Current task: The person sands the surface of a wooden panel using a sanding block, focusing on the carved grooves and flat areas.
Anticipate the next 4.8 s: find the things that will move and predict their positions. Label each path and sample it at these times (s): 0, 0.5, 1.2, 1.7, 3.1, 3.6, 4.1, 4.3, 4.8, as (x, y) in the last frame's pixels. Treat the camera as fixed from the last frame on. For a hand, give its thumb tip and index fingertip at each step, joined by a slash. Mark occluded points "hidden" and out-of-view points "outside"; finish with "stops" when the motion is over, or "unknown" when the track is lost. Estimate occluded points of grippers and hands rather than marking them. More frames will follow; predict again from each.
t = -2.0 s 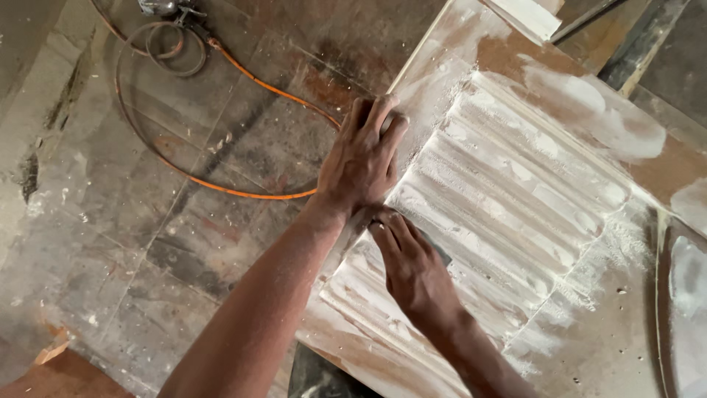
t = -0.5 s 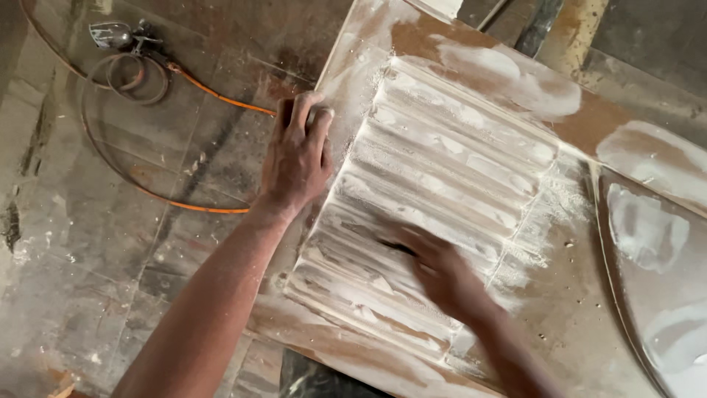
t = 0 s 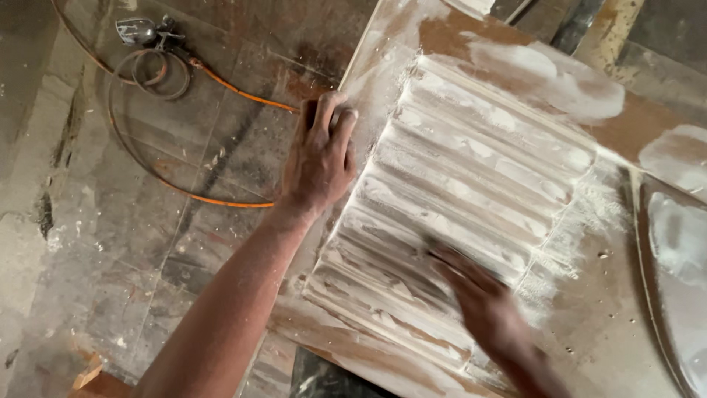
dark sandpaper block: (458, 259) (476, 273) (397, 239) (400, 242) (488, 279) (498, 287) (547, 311) (469, 310) (421, 280)
right hand: (457, 271)/(433, 250) (448, 282)/(423, 258) (403, 268)/(366, 238) (389, 263)/(350, 236) (480, 302)/(436, 276) (494, 307)/(469, 281) (558, 325)/(544, 301) (480, 330)/(454, 316) (403, 296)/(387, 280)

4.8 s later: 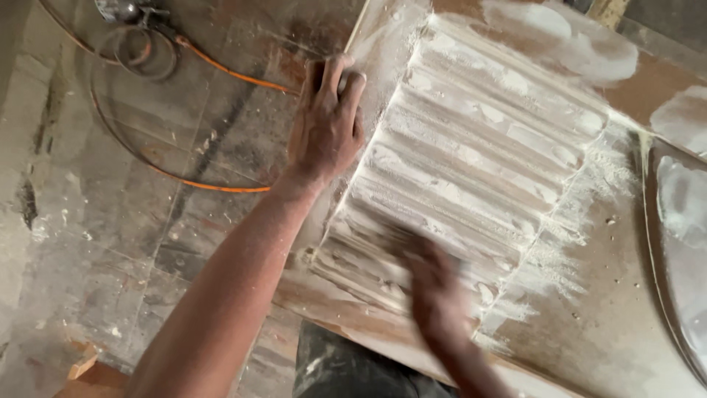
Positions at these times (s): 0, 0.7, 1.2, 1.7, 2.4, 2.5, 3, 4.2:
dark sandpaper block: (431, 250) (489, 275) (503, 290) (394, 233) (388, 250) (378, 258) (386, 249) (431, 260)
right hand: (413, 266)/(396, 252) (478, 282)/(464, 266) (506, 302)/(496, 283) (374, 228)/(354, 217) (353, 239)/(338, 217) (343, 266)/(325, 243) (339, 243)/(332, 234) (400, 281)/(399, 247)

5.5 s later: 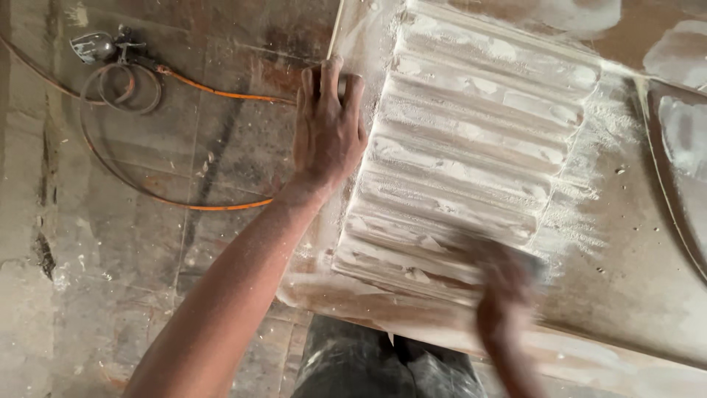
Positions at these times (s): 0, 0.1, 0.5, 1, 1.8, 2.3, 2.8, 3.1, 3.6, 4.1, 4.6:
dark sandpaper block: (515, 259) (427, 233) (501, 251) (502, 257) (552, 294) (416, 262) (405, 255) (380, 245) (395, 247) (399, 261) (412, 262)
right hand: (477, 258)/(461, 244) (411, 252)/(393, 230) (500, 295)/(472, 241) (476, 277)/(464, 246) (532, 288)/(515, 265) (392, 273)/(368, 257) (395, 271)/(373, 260) (367, 263)/(356, 252) (377, 262)/(363, 251) (355, 268)/(344, 259) (370, 261)/(355, 251)

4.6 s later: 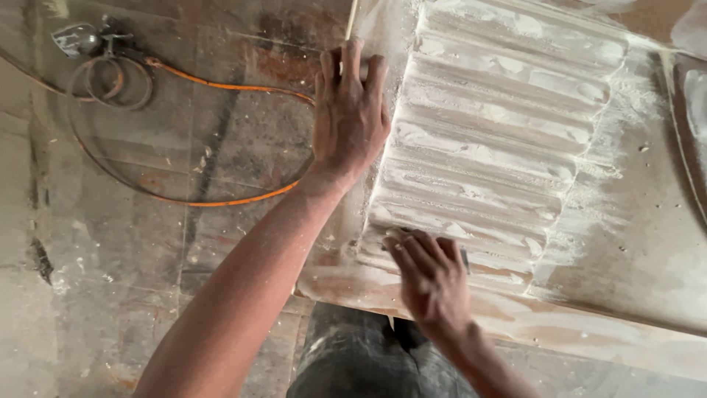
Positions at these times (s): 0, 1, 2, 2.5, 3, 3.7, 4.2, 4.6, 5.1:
dark sandpaper block: (444, 250) (546, 273) (599, 289) (506, 265) (506, 270) (452, 255) (422, 252) (480, 269) (445, 259)
right hand: (400, 251)/(383, 241) (512, 277)/(497, 264) (594, 297)/(582, 287) (473, 287)/(471, 252) (477, 283)/(466, 259) (416, 278)/(403, 265) (400, 274)/(387, 255) (439, 285)/(439, 264) (428, 282)/(422, 263)

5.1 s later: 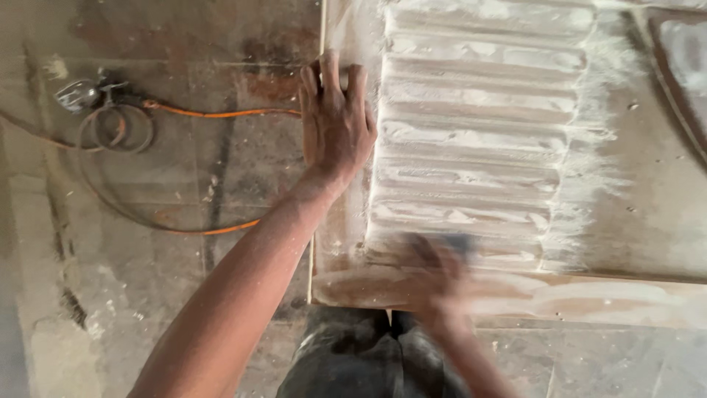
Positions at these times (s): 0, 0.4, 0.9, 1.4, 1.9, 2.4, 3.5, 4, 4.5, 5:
dark sandpaper block: (449, 245) (502, 248) (462, 246) (440, 244) (490, 259) (667, 263) hidden outside hidden hidden
left hand: (358, 99)/(354, 69) (352, 99)/(348, 71) (355, 103)/(351, 71) (354, 97)/(352, 70) (354, 108)/(352, 86) (370, 265)/(353, 229) outside outside unknown
right hand: (437, 271)/(427, 253) (464, 271)/(451, 251) (451, 278)/(436, 266) (423, 264)/(405, 245) (491, 276)/(468, 258) (676, 262)/(678, 253) outside unknown

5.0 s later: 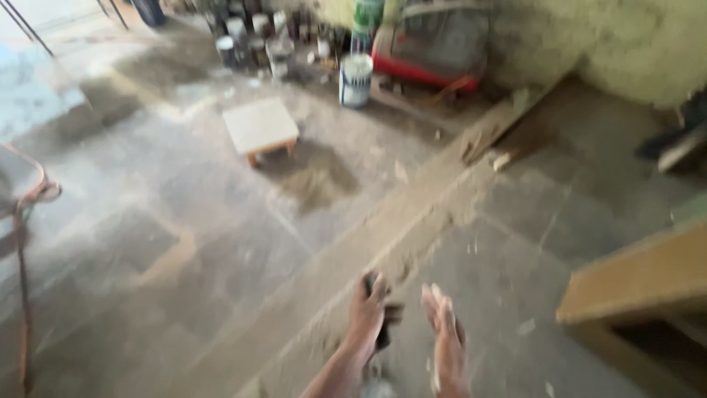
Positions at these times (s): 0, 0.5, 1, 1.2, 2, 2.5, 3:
dark sandpaper block: (379, 314) (404, 111) outside outside outside outside outside
left hand: (381, 276)/(383, 273) (411, 94)/(408, 98) outside outside outside outside outside
right hand: (449, 303)/(435, 290) (435, 98)/(432, 102) (463, 11)/(456, 9) outside outside outside outside

